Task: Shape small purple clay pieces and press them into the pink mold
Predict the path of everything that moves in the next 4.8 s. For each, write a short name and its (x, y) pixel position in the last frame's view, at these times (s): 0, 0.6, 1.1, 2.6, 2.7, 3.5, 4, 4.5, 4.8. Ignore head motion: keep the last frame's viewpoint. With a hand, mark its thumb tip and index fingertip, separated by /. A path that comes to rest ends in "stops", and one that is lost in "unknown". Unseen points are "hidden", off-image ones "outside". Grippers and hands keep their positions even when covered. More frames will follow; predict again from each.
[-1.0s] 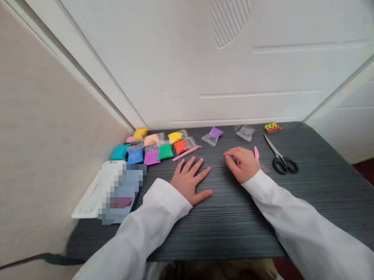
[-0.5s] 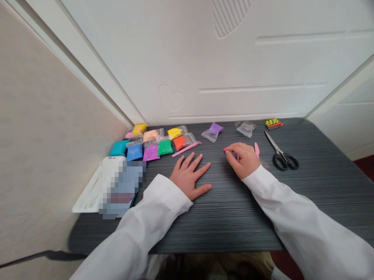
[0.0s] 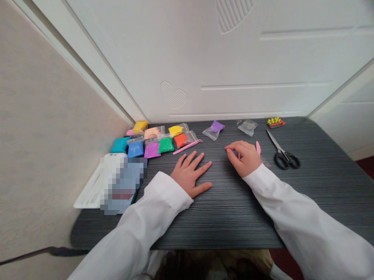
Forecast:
left hand: (212, 186)/(212, 164) (210, 183)/(212, 162) (211, 186)/(213, 164) (210, 181)/(212, 161) (212, 187)/(214, 165) (212, 191)/(214, 166) (212, 191)/(215, 167) (206, 171)/(206, 162) (204, 166)/(206, 166)

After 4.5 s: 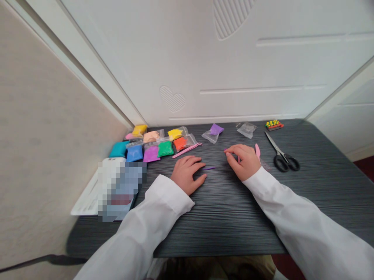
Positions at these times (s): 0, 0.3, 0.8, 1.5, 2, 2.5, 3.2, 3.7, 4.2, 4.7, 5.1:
pink plastic clay knife: (258, 151) (258, 151) (258, 151) (258, 151) (258, 156) (256, 141) (208, 159) (207, 163) (205, 167) stops
left hand: (206, 175)/(205, 165) (204, 170)/(205, 169) (212, 181)/(211, 159) (214, 188)/(214, 164) (210, 178)/(207, 157) (205, 172)/(204, 165) (204, 169)/(204, 170) stops
right hand: (229, 155)/(225, 154) (229, 154)/(225, 154) (239, 145)/(235, 144) (267, 130)/(263, 130) (255, 151)/(259, 151) (258, 144)/(260, 142) (223, 166)/(218, 158) (220, 171)/(216, 163) (217, 175)/(213, 169) stops

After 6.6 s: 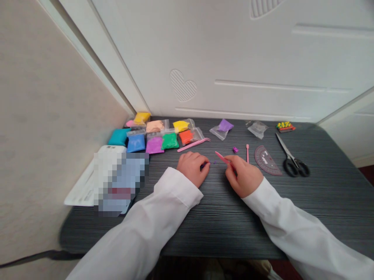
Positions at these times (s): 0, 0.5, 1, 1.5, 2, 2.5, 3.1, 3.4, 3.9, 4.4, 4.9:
pink plastic clay knife: (224, 159) (225, 158) (227, 159) (227, 160) (220, 165) (222, 165) (219, 166) (220, 165) stops
right hand: (228, 168)/(224, 160) (231, 166)/(226, 158) (233, 166)/(227, 158) (234, 166)/(227, 158) (226, 173)/(219, 164) (228, 172)/(221, 163) (225, 174)/(219, 166) (226, 173)/(220, 165) (226, 174)/(220, 167) (226, 173)/(220, 164) (228, 172)/(220, 163)

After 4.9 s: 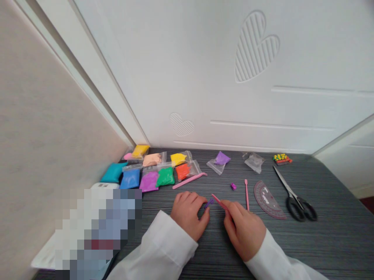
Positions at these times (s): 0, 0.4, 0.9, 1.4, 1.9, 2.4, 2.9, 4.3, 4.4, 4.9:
pink plastic clay knife: (221, 203) (221, 203) (219, 201) (220, 201) (218, 207) (217, 209) (216, 209) (213, 209) stops
right hand: (230, 215)/(220, 203) (229, 214)/(220, 202) (229, 214)/(219, 200) (230, 214)/(222, 198) (228, 221)/(220, 207) (227, 223)/(219, 210) (227, 223)/(218, 209) (223, 224)/(215, 208) stops

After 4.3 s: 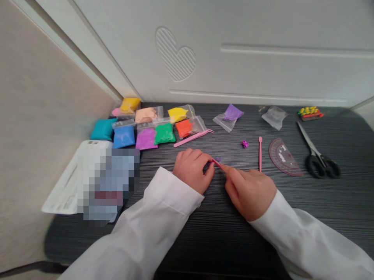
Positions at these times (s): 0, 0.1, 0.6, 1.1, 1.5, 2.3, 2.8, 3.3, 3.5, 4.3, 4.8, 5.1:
thin purple clay strip: (211, 161) (211, 161) (211, 161) hidden hidden (209, 159) (204, 154) (200, 154) (201, 154) (203, 154) (206, 151) (206, 152)
pink plastic clay knife: (220, 166) (220, 166) (220, 165) (219, 165) (219, 165) (230, 159) (282, 135) (289, 146) (292, 151) stops
tiny purple clay piece: (217, 159) (217, 159) (217, 159) (217, 159) (217, 159) (217, 159) (217, 159) (217, 159) (217, 159) hidden hidden (290, 157)
left hand: (214, 164)/(212, 163) (214, 163)/(212, 163) (214, 163)/(212, 163) (214, 163)/(212, 163) (210, 161)/(208, 163) (207, 160)/(206, 159) (202, 154)/(202, 155) (197, 155)/(197, 156) (196, 156)/(197, 155) (199, 155)/(200, 155) (204, 153)/(204, 153) (203, 154)/(203, 155)
right hand: (229, 180)/(221, 165) (229, 180)/(221, 166) (229, 178)/(222, 167) (230, 178)/(221, 167) (230, 179)/(221, 166) (237, 170)/(232, 157) (288, 143)/(286, 141) (275, 144)/(273, 138) (224, 161)/(222, 150) (259, 149)/(250, 136) (310, 149)/(288, 152) (303, 137)/(282, 165)

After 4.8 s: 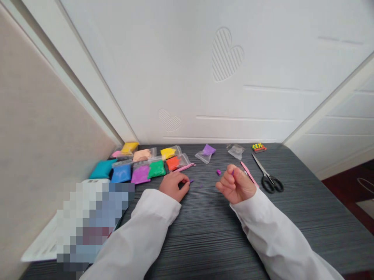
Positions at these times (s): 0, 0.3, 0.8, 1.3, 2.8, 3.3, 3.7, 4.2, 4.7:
tiny purple clay piece: hidden (233, 176) (227, 177) (238, 176) (207, 198) stops
right hand: (236, 170)/(231, 173) (234, 164)/(232, 181) (229, 174)/(227, 176) (240, 169)/(235, 181) (212, 211)/(209, 194) (209, 216)/(205, 198) stops

